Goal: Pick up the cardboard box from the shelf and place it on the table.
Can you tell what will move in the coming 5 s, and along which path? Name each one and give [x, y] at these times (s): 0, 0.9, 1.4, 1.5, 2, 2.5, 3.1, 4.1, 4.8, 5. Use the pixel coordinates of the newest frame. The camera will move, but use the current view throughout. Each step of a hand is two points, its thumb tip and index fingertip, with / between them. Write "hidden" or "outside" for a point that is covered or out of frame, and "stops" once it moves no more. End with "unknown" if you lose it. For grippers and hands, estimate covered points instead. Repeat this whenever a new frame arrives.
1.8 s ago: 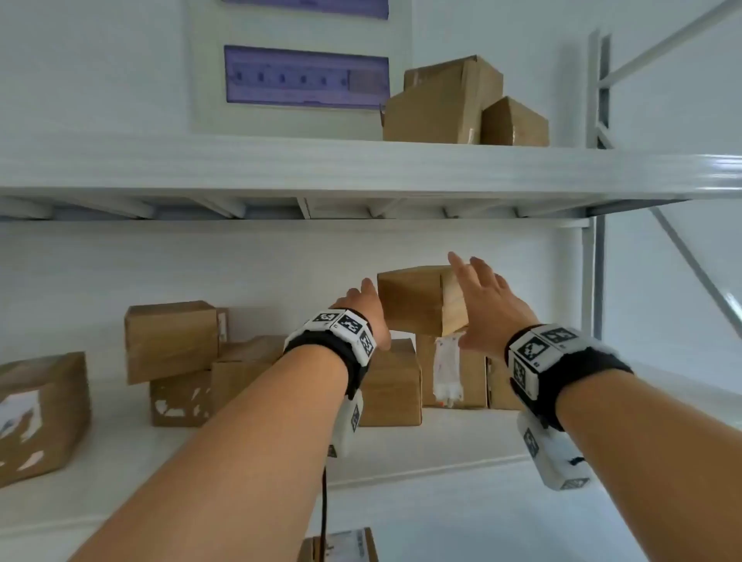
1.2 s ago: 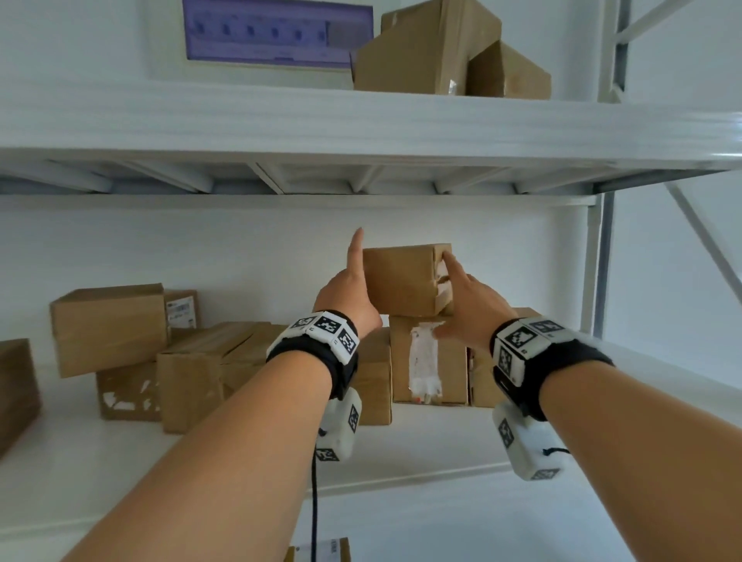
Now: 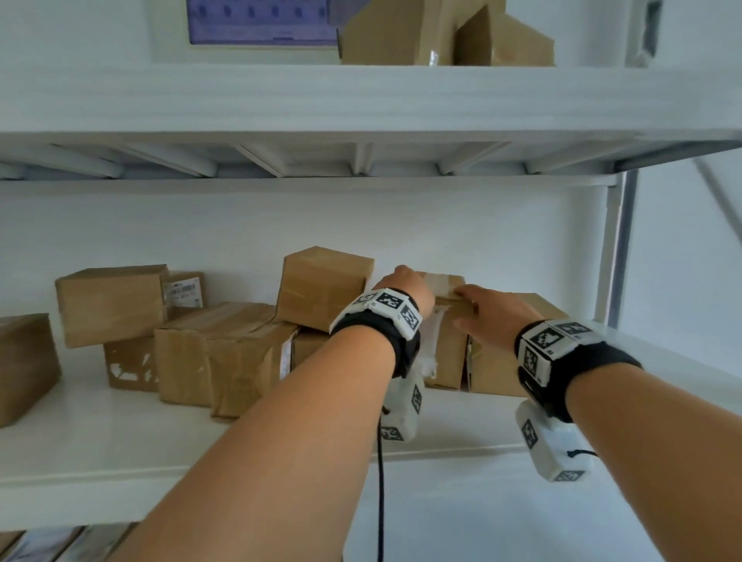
long cardboard box with torn sticker: [442, 330] [503, 316] [590, 379] [617, 440] outside outside outside [730, 525] [670, 516] [672, 517]
left hand: [412, 292]/[402, 283] [500, 253]/[494, 258] [599, 267]/[578, 257] [622, 335]/[629, 324] outside outside outside outside/[720, 476] [685, 475]/[668, 471] [688, 478]/[673, 474]
right hand: [460, 314]/[452, 294] [541, 244]/[535, 260] [661, 277]/[640, 286] [697, 339]/[672, 342] outside outside outside outside [721, 478]/[703, 471] [724, 477]/[704, 477]

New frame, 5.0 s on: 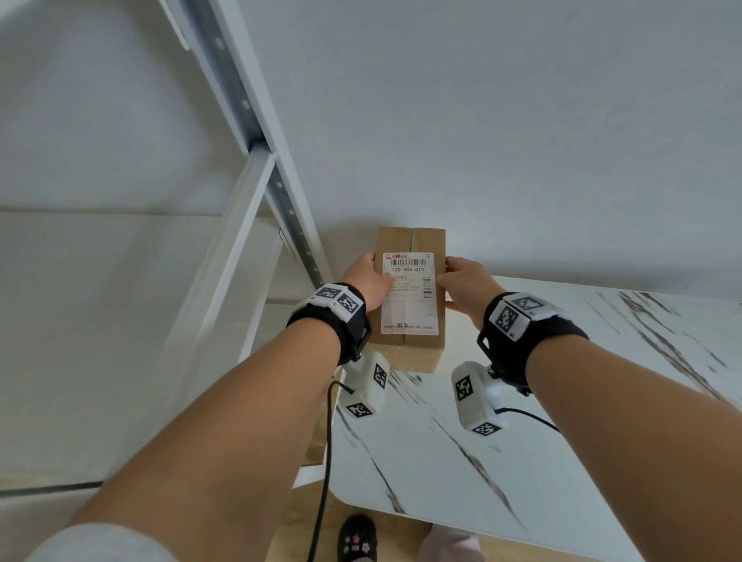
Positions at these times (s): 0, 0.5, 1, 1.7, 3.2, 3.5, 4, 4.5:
left hand: [392, 275]/[391, 265] [433, 302]/[431, 276] [433, 428]/[442, 371] outside outside unknown
right hand: [442, 281]/[424, 275] [492, 320]/[495, 293] [501, 468]/[503, 423] unknown

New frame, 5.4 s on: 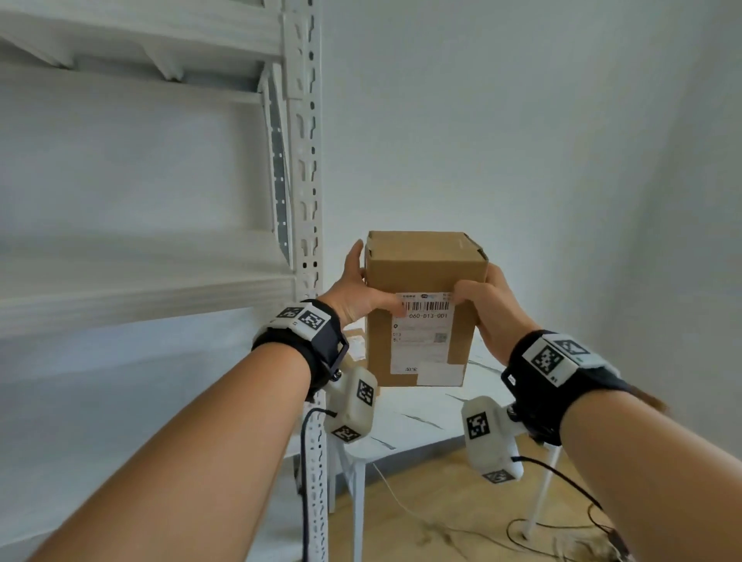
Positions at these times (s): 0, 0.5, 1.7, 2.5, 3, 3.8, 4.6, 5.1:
wide cardboard box with white labels: [423, 308] [446, 322] [401, 340] [390, 361] [394, 353] stops
left hand: [410, 314]/[368, 242] [431, 327]/[415, 280] [378, 332]/[368, 324] [371, 347]/[352, 330] [377, 344]/[367, 331] [399, 342]/[395, 331] [278, 398]/[276, 381] outside
right hand: [450, 301]/[456, 268] [478, 329]/[472, 296] [404, 325]/[413, 329] [396, 343]/[397, 352] [402, 337]/[399, 335] [425, 334]/[424, 332] [317, 380]/[326, 388] [10, 415]/[33, 422]

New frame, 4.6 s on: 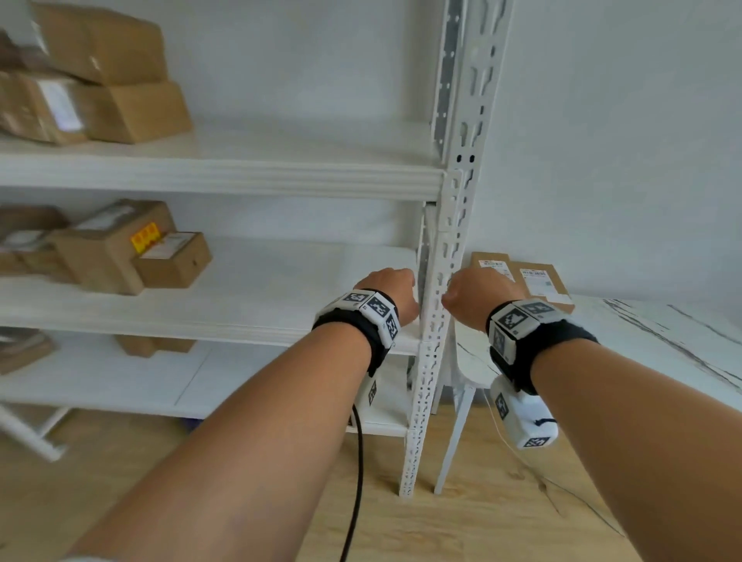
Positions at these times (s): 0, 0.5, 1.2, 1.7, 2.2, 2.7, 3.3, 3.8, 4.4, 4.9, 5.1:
small cardboard box with blue-striped label: [102, 44] [102, 44] [102, 44] [102, 44] [87, 14] outside [105, 72] [226, 183] [465, 267] [582, 291] [614, 274]
left hand: [409, 298]/[410, 282] [176, 251]/[189, 235] [23, 68]/[26, 46] [51, 60]/outside [64, 48]/outside [32, 2]/outside [66, 41]/[90, 19] [201, 160]/[228, 139] [434, 257]/[476, 229] [558, 278]/[581, 252] [595, 264]/[607, 241]
right hand: [452, 293]/[459, 304] [216, 251]/[229, 261] [92, 73]/[108, 86] [104, 56]/[135, 37] [93, 50]/[114, 6] outside outside/[112, 15] [180, 113]/[244, 139] [443, 206]/[532, 224] [585, 242]/[642, 256] [618, 228]/[664, 241]

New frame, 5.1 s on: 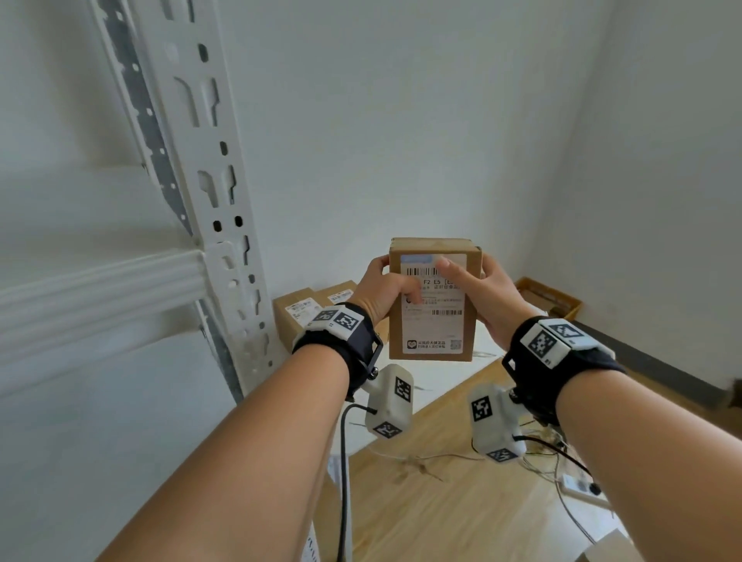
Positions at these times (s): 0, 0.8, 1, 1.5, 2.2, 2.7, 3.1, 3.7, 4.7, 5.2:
small cardboard box with blue-striped label: [434, 300] [407, 260] [404, 264] [385, 290] [383, 307] [386, 298] [386, 300] [386, 300] [386, 300] hidden
left hand: [418, 299]/[408, 264] [396, 256]/[393, 255] [395, 258]/[389, 259] [379, 283]/[368, 279] [377, 296]/[367, 288] [374, 284]/[371, 285] [376, 284]/[371, 283] [400, 307]/[393, 303] [216, 556]/[214, 509] unknown
right hand: [432, 261]/[453, 252] [416, 248]/[422, 250] [411, 251]/[416, 254] [389, 274]/[392, 281] [389, 288]/[387, 295] [389, 275]/[388, 276] [398, 278]/[394, 277] [427, 298]/[421, 300] [275, 490]/[275, 490] outside

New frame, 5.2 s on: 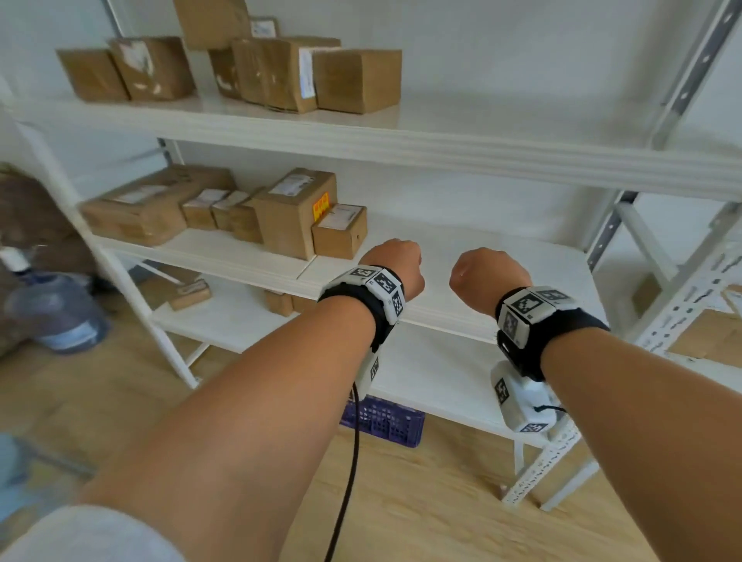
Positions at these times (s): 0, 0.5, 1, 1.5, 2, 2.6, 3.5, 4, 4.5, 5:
cardboard box with red-marked label: [357, 80] [357, 80] [357, 80] [373, 85] [375, 53] [387, 84] outside outside outside outside
left hand: [412, 269]/[415, 260] [315, 146]/[317, 142] [321, 67]/[324, 57] [349, 85]/[347, 46] [343, 84]/[346, 22] [347, 43]/[371, 37] outside outside outside outside
right hand: [464, 274]/[460, 280] [366, 144]/[370, 153] [363, 60]/[368, 41] [390, 77]/[391, 60] [366, 53]/[408, 18] outside/[436, 13] outside outside outside outside

